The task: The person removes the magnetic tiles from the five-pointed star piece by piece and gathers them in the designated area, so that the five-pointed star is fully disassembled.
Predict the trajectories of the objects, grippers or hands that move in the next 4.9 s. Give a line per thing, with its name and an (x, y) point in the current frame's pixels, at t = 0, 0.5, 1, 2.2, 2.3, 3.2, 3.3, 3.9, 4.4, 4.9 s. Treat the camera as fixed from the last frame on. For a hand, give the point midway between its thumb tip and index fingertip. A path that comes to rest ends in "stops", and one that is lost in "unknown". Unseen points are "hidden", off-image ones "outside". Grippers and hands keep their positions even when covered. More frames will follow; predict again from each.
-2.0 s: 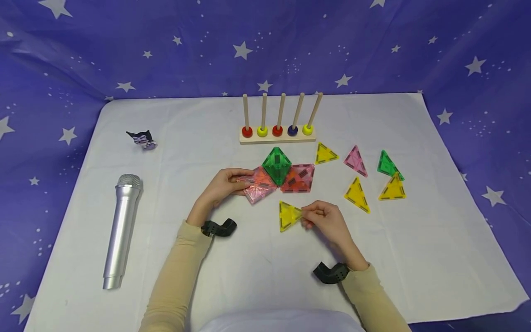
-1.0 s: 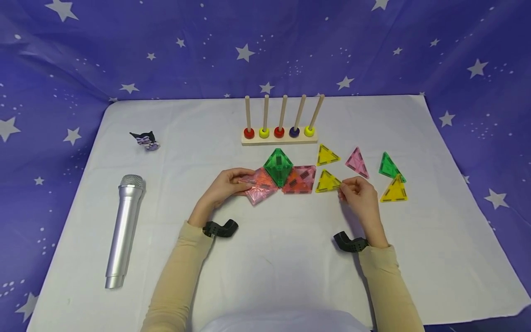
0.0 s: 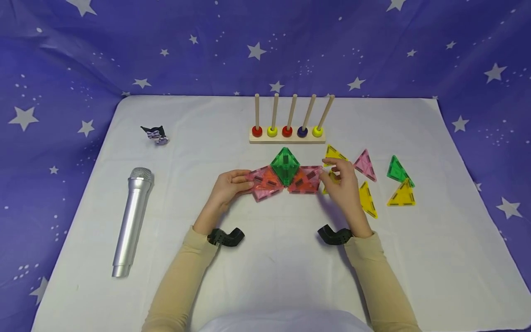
pink triangle tile: (261, 188) (263, 191) (260, 189) (218, 170) (217, 168) (232, 164) stops
left hand: (249, 179) (249, 185) (245, 184) (201, 166) (200, 164) (217, 158) (215, 158) (251, 176) (257, 182) (257, 178)
right hand: (321, 168) (311, 170) stops

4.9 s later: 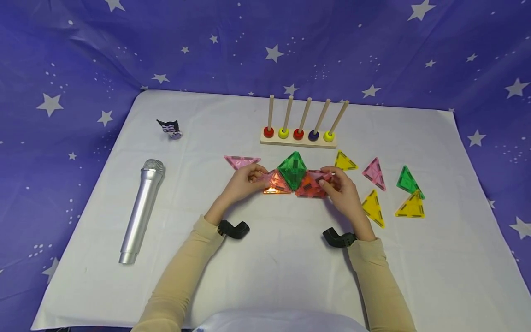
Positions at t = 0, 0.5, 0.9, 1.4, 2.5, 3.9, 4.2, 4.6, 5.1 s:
right hand: (320, 176) (320, 176) (320, 176) (317, 173) (295, 162) stops

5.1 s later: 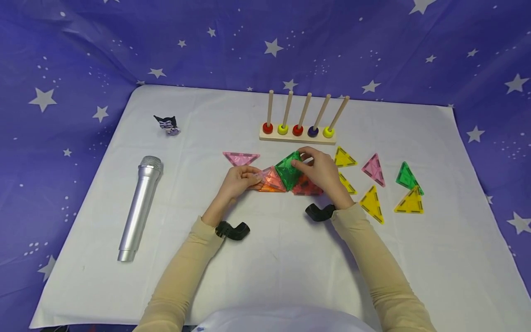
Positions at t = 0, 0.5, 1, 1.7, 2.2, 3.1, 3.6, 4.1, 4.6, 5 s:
pink triangle tile: (269, 180) (270, 182) (251, 172) (212, 160) stops
orange triangle tile: (272, 186) (272, 186) (272, 186) (272, 186) (272, 186) (272, 186) (273, 184) (269, 186) (244, 184) (222, 186)
left hand: (259, 175) (262, 177) (241, 170) (200, 155) (201, 154) (270, 182) (271, 183) (268, 183) (242, 183) (221, 185)

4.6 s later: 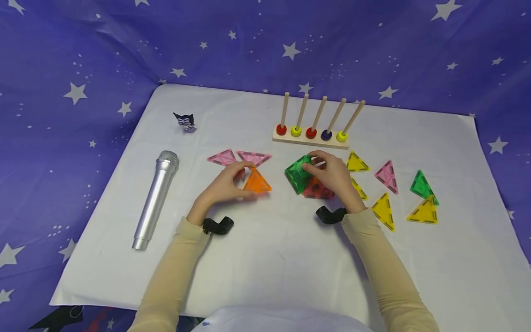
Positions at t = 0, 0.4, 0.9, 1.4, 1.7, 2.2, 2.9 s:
orange triangle tile: (256, 183) (236, 183) (223, 183) stops
left hand: (254, 182) (234, 183) (220, 181) (220, 179) (255, 177) (296, 169) (293, 171)
right hand: (304, 160) (303, 159) (303, 159) (303, 160) (304, 162) (311, 165) (310, 170)

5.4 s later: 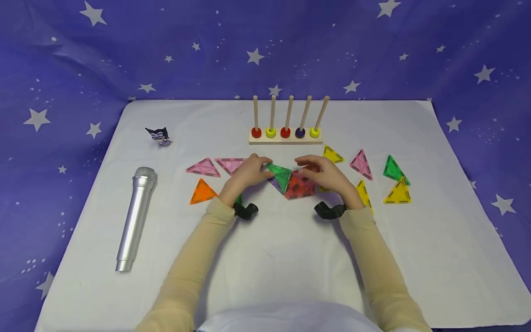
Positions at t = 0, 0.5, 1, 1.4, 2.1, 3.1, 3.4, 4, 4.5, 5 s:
green triangle tile: (281, 176) (280, 177) (281, 177) (281, 177) (279, 177) (274, 181) (273, 179) (273, 182) (275, 182) (237, 199)
left hand: (271, 167) (270, 171) (271, 171) (271, 170) (267, 173) (263, 173) (259, 173) (259, 176) (259, 175) (224, 189)
right hand: (296, 166) (302, 172) stops

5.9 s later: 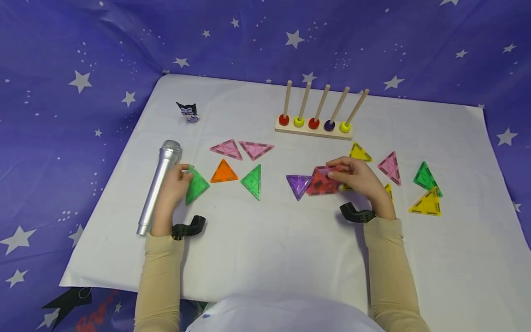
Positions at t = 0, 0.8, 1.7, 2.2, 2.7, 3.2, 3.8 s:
purple triangle tile: (298, 185) (298, 185) (304, 186) (301, 186) (282, 185) (233, 195) (226, 198)
left hand: (187, 170) (238, 169) (302, 191) (298, 188) (278, 189) (231, 199) (224, 200)

